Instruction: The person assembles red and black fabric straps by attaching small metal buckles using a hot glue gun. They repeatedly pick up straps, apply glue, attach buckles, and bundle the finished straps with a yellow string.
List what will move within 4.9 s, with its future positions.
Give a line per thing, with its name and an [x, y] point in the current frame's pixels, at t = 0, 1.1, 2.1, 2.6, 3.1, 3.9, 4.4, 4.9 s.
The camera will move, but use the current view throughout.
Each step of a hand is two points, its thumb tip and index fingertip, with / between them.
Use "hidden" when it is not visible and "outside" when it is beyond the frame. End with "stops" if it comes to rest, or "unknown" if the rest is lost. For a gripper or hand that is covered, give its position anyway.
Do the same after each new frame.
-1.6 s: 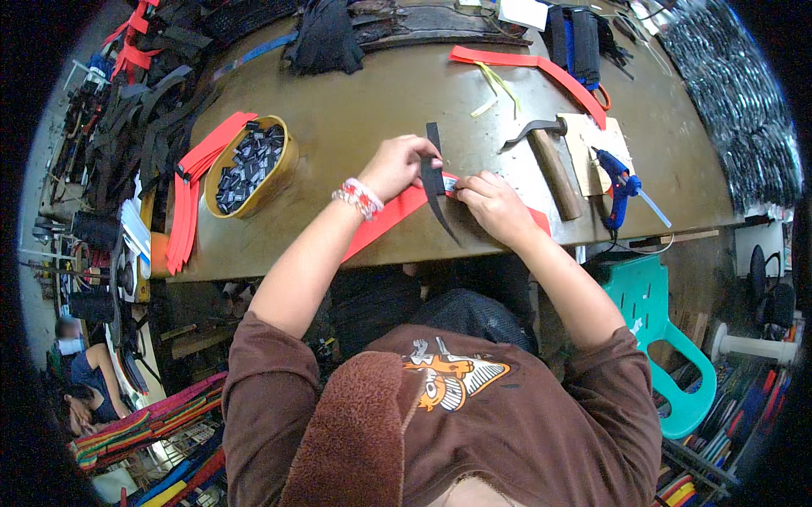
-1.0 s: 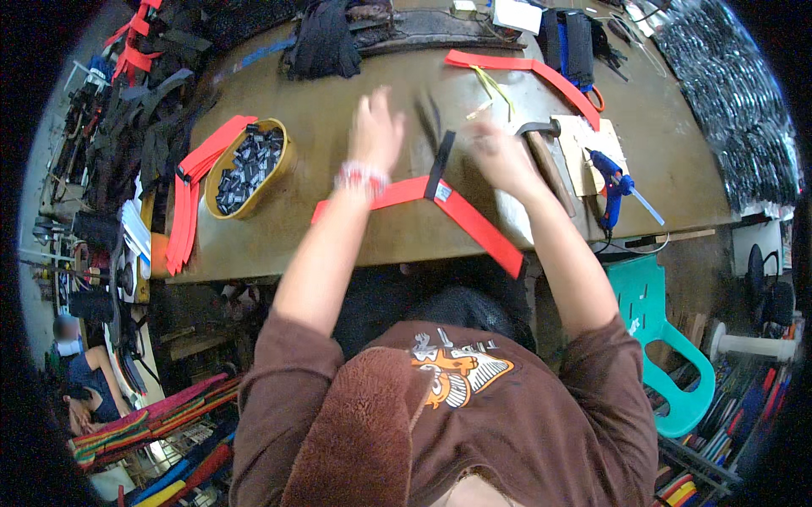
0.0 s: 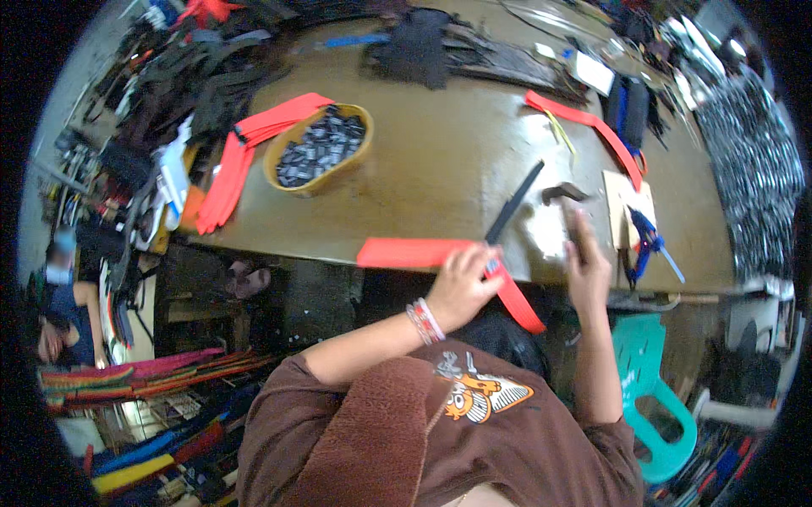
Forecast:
hammer with wooden handle: [575, 226] [576, 214] [583, 205] stops
blue hot glue gun: [647, 237] [647, 237] [647, 237] [647, 237] [647, 237] [647, 237] [647, 237] [629, 195]
left hand: [494, 289]/[506, 272] [428, 63]/[417, 52] [477, 91]/[470, 79] [488, 220]/[487, 181] [492, 219]/[489, 179] unknown
right hand: [570, 244]/[580, 210] [580, 242]/[588, 215] [488, 285]/[486, 270] [483, 289]/[483, 275] outside/[674, 479] [482, 285]/[483, 267] [572, 270]/[590, 268] [620, 210]/[634, 208]

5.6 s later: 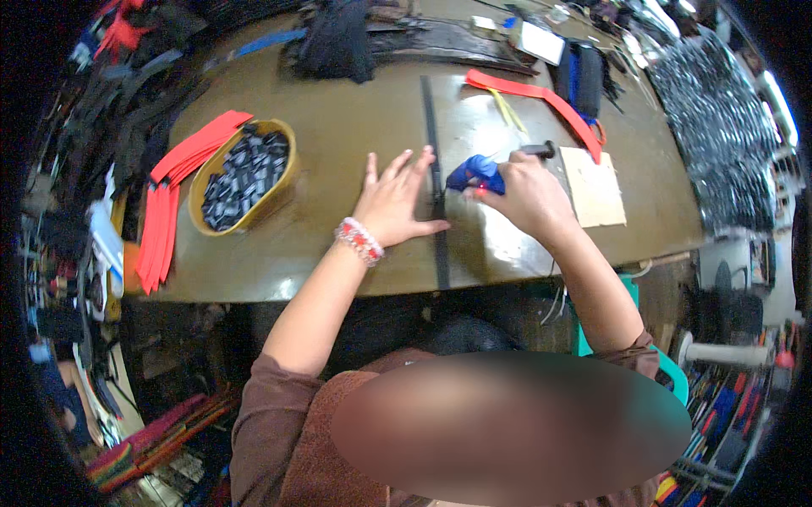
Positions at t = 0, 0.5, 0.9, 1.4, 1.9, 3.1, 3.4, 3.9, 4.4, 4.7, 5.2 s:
blue hot glue gun: [480, 175] [623, 220] [630, 221] [630, 221] [630, 221] [489, 187] [484, 168] [621, 196] [620, 203] [619, 207] [618, 217]
red V-shaped strap: hidden hidden [548, 99] [458, 187] [433, 187] [438, 184] [440, 187] [430, 188] [439, 190] stops
left hand: [442, 227]/[428, 149] [431, 207]/[403, 133] [430, 207]/[403, 134] [432, 173]/[422, 130] [413, 188]/[405, 187] [427, 193]/[426, 164] [428, 194]/[427, 164] [427, 204]/[423, 179] outside [191, 502]/[178, 500] [192, 502]/[181, 501]
right hand: [479, 199]/[507, 184] [594, 239]/[609, 240] [547, 107]/[559, 101] [499, 192]/[500, 180] [455, 192]/[453, 181] [481, 208]/[505, 196] [480, 187]/[496, 170] [612, 197]/[615, 202] [511, 161]/[521, 138] [505, 145]/[512, 129] [505, 140]/[507, 130]

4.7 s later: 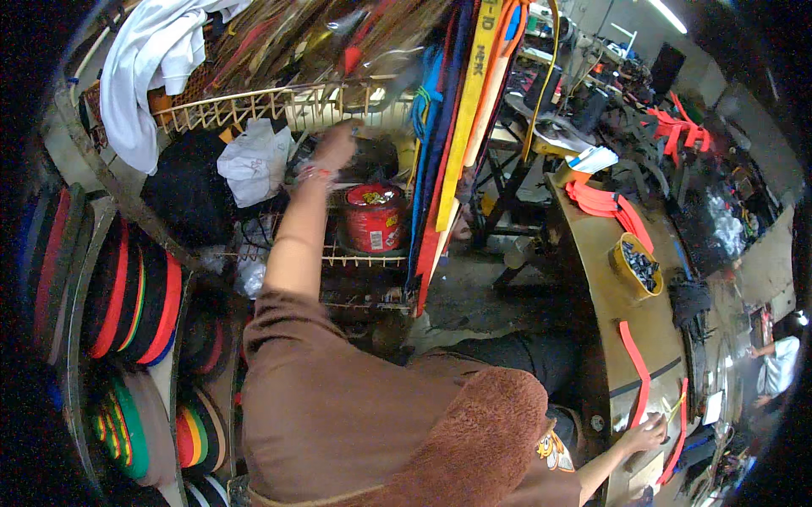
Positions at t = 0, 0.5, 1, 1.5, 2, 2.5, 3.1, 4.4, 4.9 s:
bundle of yellow strips: [393, 127] [382, 139] [282, 229] [456, 300] [558, 330] [604, 357] hidden hidden hidden
small black and grey tag: hidden hidden hidden hidden hidden hidden hidden [642, 268] [640, 371]
left hand: [356, 135]/[357, 120] [357, 137]/[342, 122] [268, 183]/[282, 175] [470, 240]/[480, 271] [552, 294]/[552, 305] [585, 301]/[579, 330] [603, 282]/[601, 288] [639, 263]/[635, 263] [628, 372]/[632, 372]
right hand: [659, 416]/[665, 418] [656, 419]/[658, 421] [650, 424]/[658, 420] [645, 418]/[647, 417] [634, 388]/[630, 368] [622, 389]/[622, 369] [636, 438]/[636, 435] [616, 452]/[617, 451] [632, 382]/[632, 379]

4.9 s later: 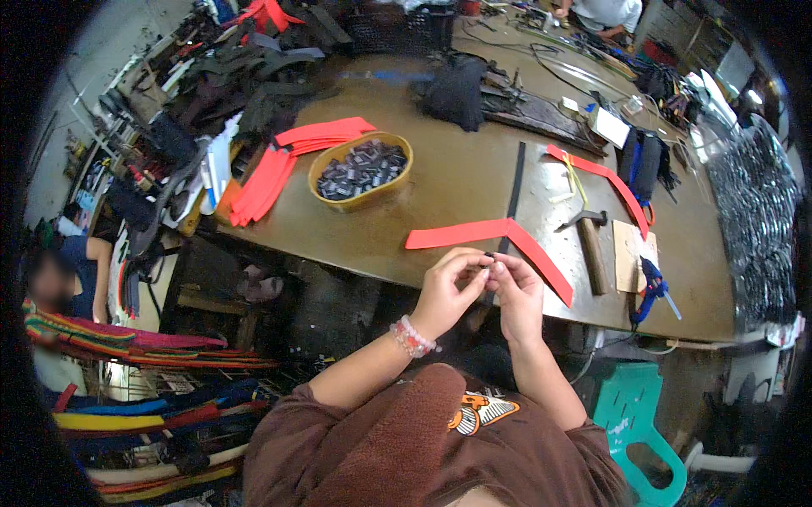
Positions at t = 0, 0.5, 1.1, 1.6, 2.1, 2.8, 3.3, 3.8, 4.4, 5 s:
hammer with wooden handle: [593, 251] [593, 251] [593, 251] [593, 251] [593, 251] [601, 235] [548, 296] [599, 254] [603, 262] [603, 262]
black fabric strip: [511, 215] [511, 215] [512, 215] [511, 205] [512, 206] [546, 234] [546, 234] [527, 222] [507, 200] [509, 198]
red V-shaped strap: [507, 227] [507, 227] [508, 226] [506, 230] [504, 229] [530, 266] [525, 264] [523, 204] [498, 246] [500, 241]
small black and grey tag: [490, 256] [514, 227] [512, 232] [513, 231] [512, 232] [539, 272] hidden hidden hidden hidden
left hand: [481, 270]/[484, 261] [478, 308]/[496, 278] [488, 283]/[499, 269] [510, 211]/[500, 209] [505, 211]/[499, 200] [529, 330]/[544, 287] [524, 327]/[540, 285] [498, 218]/[500, 226] [495, 264]/[493, 232] [499, 233]/[496, 214]
right hand: [497, 265]/[494, 259] [520, 223]/[522, 224] [524, 253]/[518, 240] [517, 257]/[512, 241] [517, 259]/[512, 244] [591, 260]/[601, 233] [549, 314]/[565, 283] [590, 275]/[597, 254] [539, 242]/[557, 233] [507, 193]/[521, 195]

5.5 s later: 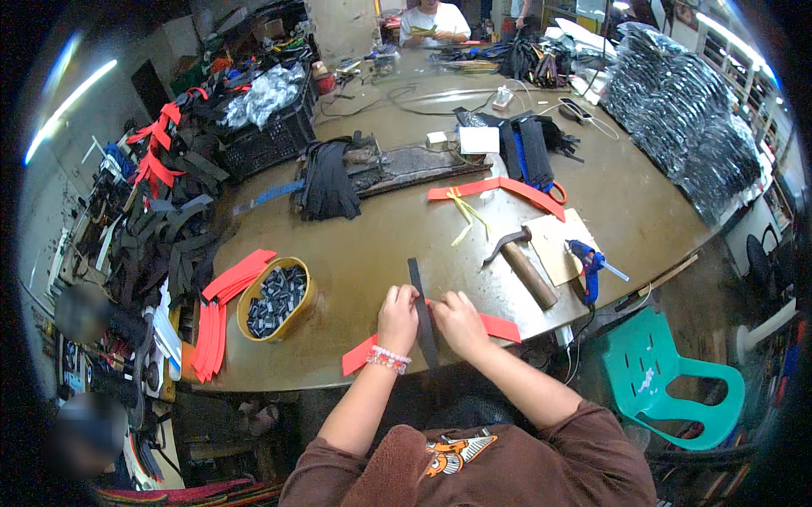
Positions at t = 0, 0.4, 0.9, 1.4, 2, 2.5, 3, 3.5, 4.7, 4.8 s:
blue hot glue gun: [589, 262] [589, 262] [589, 262] [589, 262] [589, 262] [589, 262] [587, 261] [513, 259] [582, 265] [582, 265]
small black and grey tag: hidden hidden hidden [259, 261] [429, 353] [443, 356] [411, 344] [398, 303] [477, 344] [475, 344]
left hand: [411, 303]/[414, 296] [424, 330]/[425, 326] [275, 271]/[271, 266] [259, 265]/[256, 264] [409, 347]/[417, 334] [430, 358]/[432, 344] [404, 344]/[406, 336] [390, 308]/[395, 304] [459, 345]/[460, 338] [461, 347]/[463, 340]
right hand: [439, 314]/[438, 310] [443, 314]/[430, 298] [445, 311]/[430, 298] [440, 311]/[431, 297] [440, 348]/[441, 343] [454, 357]/[447, 346] [570, 282]/[590, 276] [511, 273]/[525, 257] [493, 342]/[501, 330] [471, 353]/[475, 345]

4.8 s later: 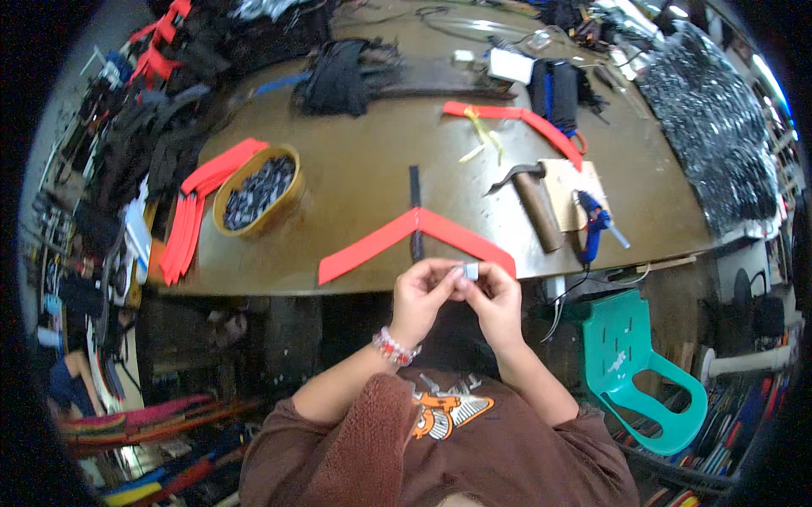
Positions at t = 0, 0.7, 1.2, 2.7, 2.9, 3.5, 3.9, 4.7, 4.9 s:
hammer with wooden handle: [537, 208] [537, 208] [537, 208] [441, 239] [442, 228] [528, 177] [525, 174] [520, 180] [520, 180]
black fabric strip: [416, 209] [417, 236] [413, 235] [409, 190] [409, 190] [335, 129] hidden hidden hidden
red V-shaped strap: [417, 219] [418, 220] [417, 221] [406, 235] [408, 232] [285, 143] hidden hidden hidden
small black and grey tag: [469, 271] [414, 219] [414, 219] [413, 228] [413, 228] [287, 142] hidden hidden hidden
black fabric strip: hidden hidden hidden hidden hidden hidden hidden [400, 191] [417, 238]
left hand: [454, 271]/[457, 264] [410, 222]/[397, 226] [405, 239]/[410, 226] [404, 236]/[397, 223] [410, 237]/[402, 226] [262, 162]/[270, 166] [250, 102]/[252, 99] [433, 247]/[440, 245] [424, 224]/[428, 231]
right hand: [462, 281]/[468, 272] [436, 224]/[430, 214] [440, 247]/[423, 238] [456, 263]/[449, 222] [455, 251]/[446, 218] [535, 193]/[533, 165] [529, 195]/[530, 167] [453, 278]/[444, 264] [459, 343]/[446, 331]

